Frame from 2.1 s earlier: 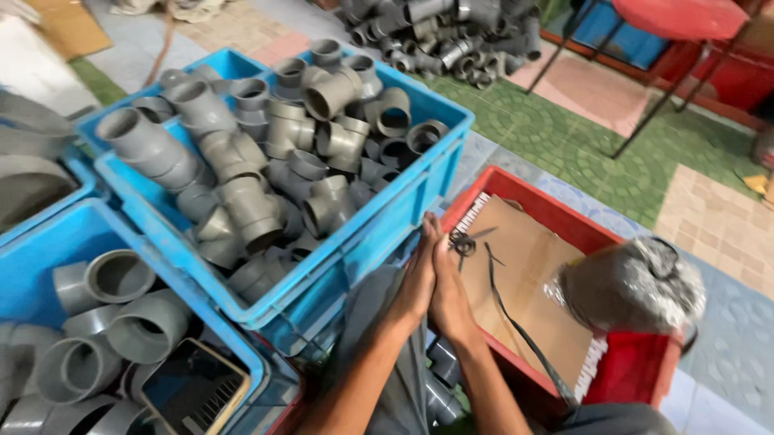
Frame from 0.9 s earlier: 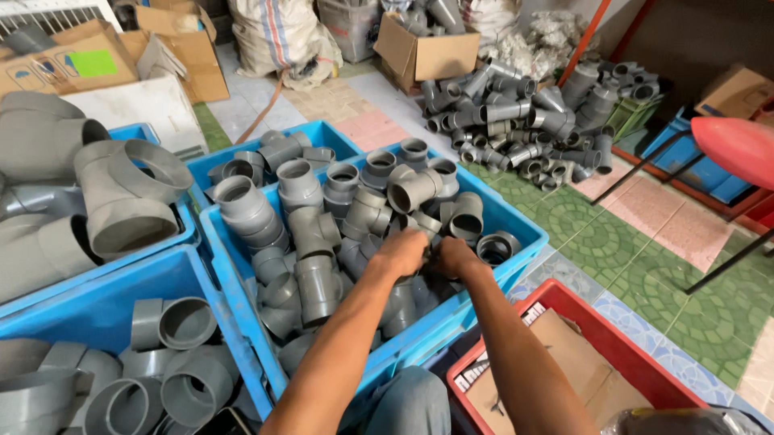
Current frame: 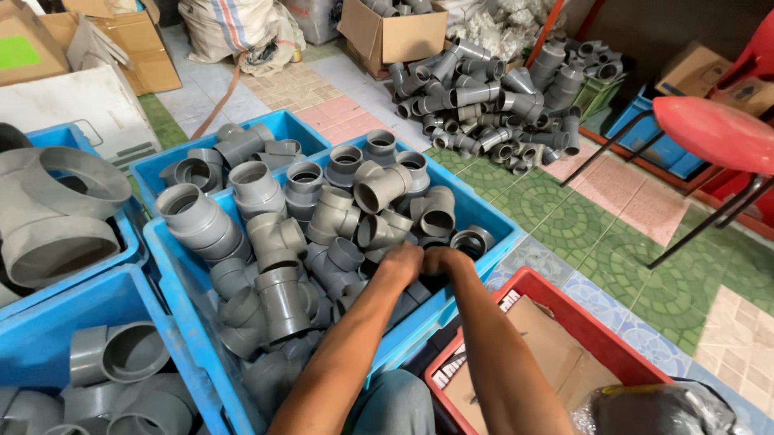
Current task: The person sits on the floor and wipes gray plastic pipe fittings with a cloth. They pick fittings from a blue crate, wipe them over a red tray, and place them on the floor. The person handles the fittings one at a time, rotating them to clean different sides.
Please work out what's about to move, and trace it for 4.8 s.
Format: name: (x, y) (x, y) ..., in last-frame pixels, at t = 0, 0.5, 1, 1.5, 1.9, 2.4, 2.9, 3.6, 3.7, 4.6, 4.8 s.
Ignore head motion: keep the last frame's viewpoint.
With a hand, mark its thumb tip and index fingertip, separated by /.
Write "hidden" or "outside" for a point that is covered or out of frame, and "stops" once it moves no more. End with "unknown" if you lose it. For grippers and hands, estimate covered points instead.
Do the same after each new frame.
gray tee pipe fitting: hidden hidden (425, 246) (416, 262) (408, 277) (481, 255) (580, 358) (519, 434) outside (507, 422) (507, 422)
left hand: (412, 258)/(412, 263) (411, 268)/(405, 260) (409, 273)/(405, 233) (414, 271)/(398, 267) (403, 248)/(393, 237) (497, 237)/(455, 224) (601, 350)/(562, 332) (539, 428)/(509, 392) (545, 434)/(512, 385) outside outside
right hand: (421, 268)/(430, 263) (415, 263)/(433, 263) (430, 259)/(435, 228) (408, 296)/(402, 272) (413, 288)/(413, 250) (495, 275)/(502, 239) (592, 391)/(603, 352) outside outside outside outside

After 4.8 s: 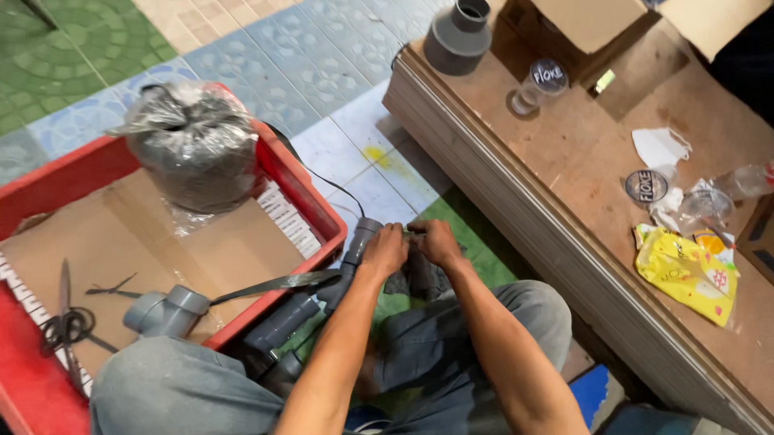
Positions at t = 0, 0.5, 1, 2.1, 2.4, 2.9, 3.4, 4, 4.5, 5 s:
gray patterned cloth: (423, 278) (418, 254) (410, 255) outside outside (136, 410) outside (53, 359) (107, 334) (35, 389)
gray pipe fitting: (419, 268) (421, 255) (405, 254) hidden hidden hidden hidden hidden hidden hidden
left hand: (404, 242)/(399, 234) (403, 287)/(398, 281) (393, 285)/(390, 289) (343, 294)/(351, 281) (306, 280)/(311, 271) (182, 244)/(185, 239) (131, 357)/(112, 342) (123, 379)/(122, 361) (129, 373)/(119, 351) (133, 370)/(129, 355)
right hand: (410, 236)/(406, 225) (407, 266)/(439, 273) (393, 272)/(431, 267) (267, 320)/(318, 303) (266, 301)/(297, 300) (192, 266)/(196, 242) (130, 277)/(121, 264) (180, 307)/(162, 280) (209, 301)/(186, 278) (204, 320)/(159, 296)

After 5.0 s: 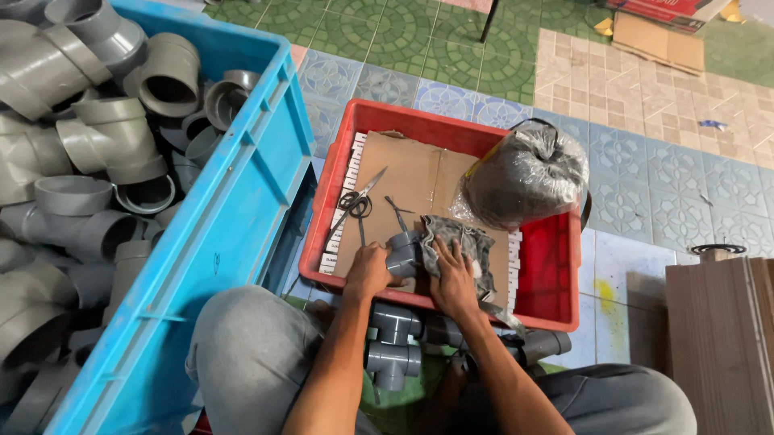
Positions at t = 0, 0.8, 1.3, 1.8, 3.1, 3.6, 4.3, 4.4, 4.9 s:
gray tee pipe fitting: (404, 255) (413, 253) (410, 254) (406, 250) (390, 243) (391, 242) (380, 222) stops
gray patterned cloth: (461, 254) (469, 252) (469, 253) (464, 248) (422, 228) (435, 235) (430, 233) (413, 238) (422, 244)
left hand: (388, 267)/(392, 255) (401, 282)/(392, 242) (411, 272)/(396, 241) (402, 263)/(382, 244) (402, 265)/(382, 239) (403, 274)/(386, 238) (389, 237)/(372, 225) (377, 237)/(365, 225) (381, 233)/(366, 232)
right hand: (436, 281)/(432, 241) (442, 270)/(441, 250) (438, 258)/(441, 248) (428, 240)/(435, 238) (416, 259)/(406, 229) (417, 260)/(415, 225) (396, 225)/(410, 218) (378, 253)/(392, 231) (385, 250)/(390, 232)

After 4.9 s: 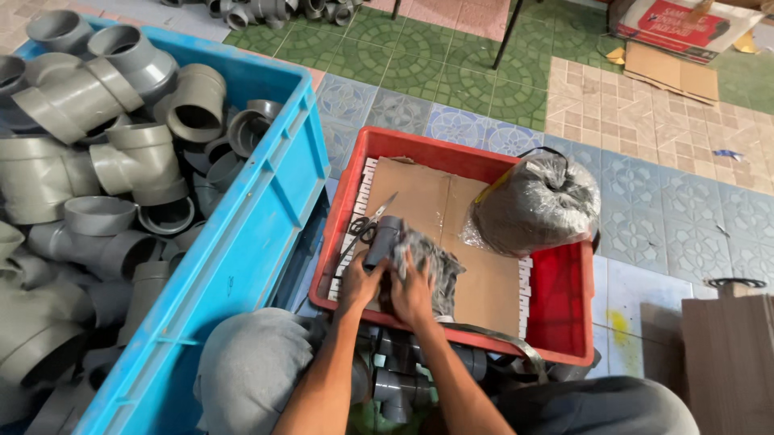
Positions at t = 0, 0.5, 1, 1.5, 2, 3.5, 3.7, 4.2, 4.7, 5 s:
gray tee pipe fitting: (383, 243) (390, 248) (394, 255) (391, 247) (399, 267) (397, 270) (405, 274) (412, 276) (410, 276) (404, 273)
gray patterned cloth: (429, 267) (444, 268) (447, 267) (465, 259) (467, 268) (473, 284) stops
dark plastic strap: (498, 337) (498, 337) (498, 337) (498, 337) (498, 337) (530, 341) (525, 336) (521, 344) (513, 349) (510, 346)
left hand: (389, 256)/(374, 254) (397, 263)/(377, 254) (399, 273)/(376, 259) (390, 265)/(366, 243) (387, 292)/(373, 253) (379, 290)/(370, 247) (380, 290)/(379, 248) (401, 296)/(388, 251) (390, 290)/(380, 246) (370, 289)/(373, 272)
right hand: (393, 272)/(398, 255) (408, 247)/(412, 244) (408, 250)/(414, 251) (461, 245)/(468, 227) (409, 284)/(413, 270) (437, 286)/(439, 278) (423, 282)/(422, 277) (429, 292)/(427, 286) (432, 284)/(430, 280) (397, 304)/(411, 248)

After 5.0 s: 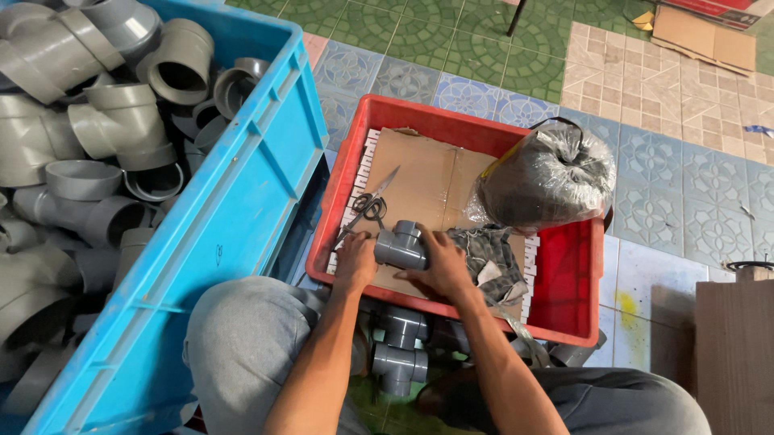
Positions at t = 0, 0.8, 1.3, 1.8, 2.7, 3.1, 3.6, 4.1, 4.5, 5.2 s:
gray tee pipe fitting: (402, 248) (392, 308) (411, 339) stops
dark plastic strap: (514, 326) (408, 290) (383, 274) (411, 252) (422, 253) (401, 258) (413, 261) (405, 261) (396, 264) hidden
left hand: (373, 264)/(376, 248) (369, 255)/(371, 251) (373, 248)/(375, 253) (385, 246)/(382, 238) (419, 283)/(417, 282) (394, 244)/(392, 242) (406, 255)/(392, 265) (381, 247)/(378, 250) (359, 228)/(358, 229) (91, 149)/(106, 151)
right hand: (398, 280)/(415, 222) (419, 292)/(444, 281) (379, 278)/(378, 276) (420, 234)/(415, 236) (421, 242)/(422, 242) (402, 269)/(404, 281) (403, 279)/(408, 266) (388, 262)/(402, 245) (369, 221)/(381, 210) (110, 146)/(113, 130)

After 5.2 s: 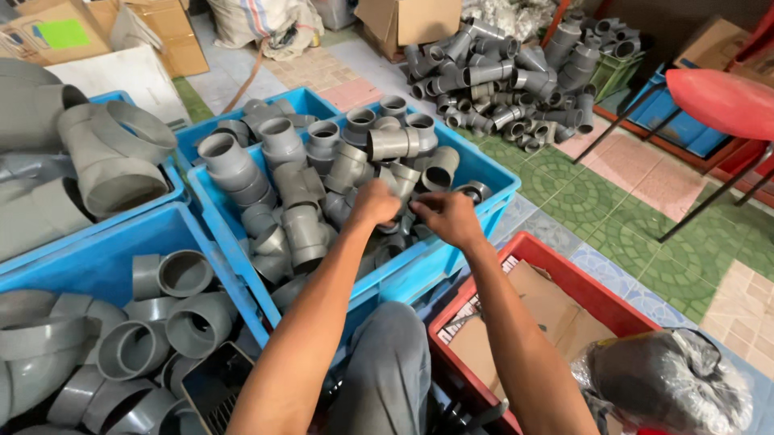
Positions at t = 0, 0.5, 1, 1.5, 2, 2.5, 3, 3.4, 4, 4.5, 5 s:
gray tee pipe fitting: (339, 209) (354, 208) (359, 212) (370, 195) (471, 197) (545, 308) (508, 330) (501, 341) (505, 365) (500, 373) (505, 350)
gray patterned cloth: (576, 406) (576, 406) (576, 406) (576, 406) (576, 406) (576, 406) (576, 406) (576, 406) (593, 424) (586, 423) (582, 419)
dark plastic strap: hidden hidden hidden hidden (518, 392) (518, 392) (518, 392) (504, 406) (511, 408) (510, 417) (507, 431)
left hand: (394, 200)/(393, 203) (364, 213)/(326, 211) (349, 202)/(345, 217) (370, 185)/(352, 199) (489, 177)/(457, 185) (582, 305)/(541, 303) (521, 333)/(496, 309) (499, 363)/(494, 328) (500, 394)/(498, 336) (512, 387)/(487, 343) (498, 370)/(486, 324)
right hand: (413, 205)/(414, 198) (363, 220)/(372, 217) (362, 224)/(381, 219) (358, 215)/(391, 201) (474, 199)/(490, 199) (549, 308)/(553, 306) (498, 353)/(527, 348) (516, 399)/(515, 399) (524, 377)/(524, 372) (531, 389)/(529, 386) (562, 396)/(560, 403)

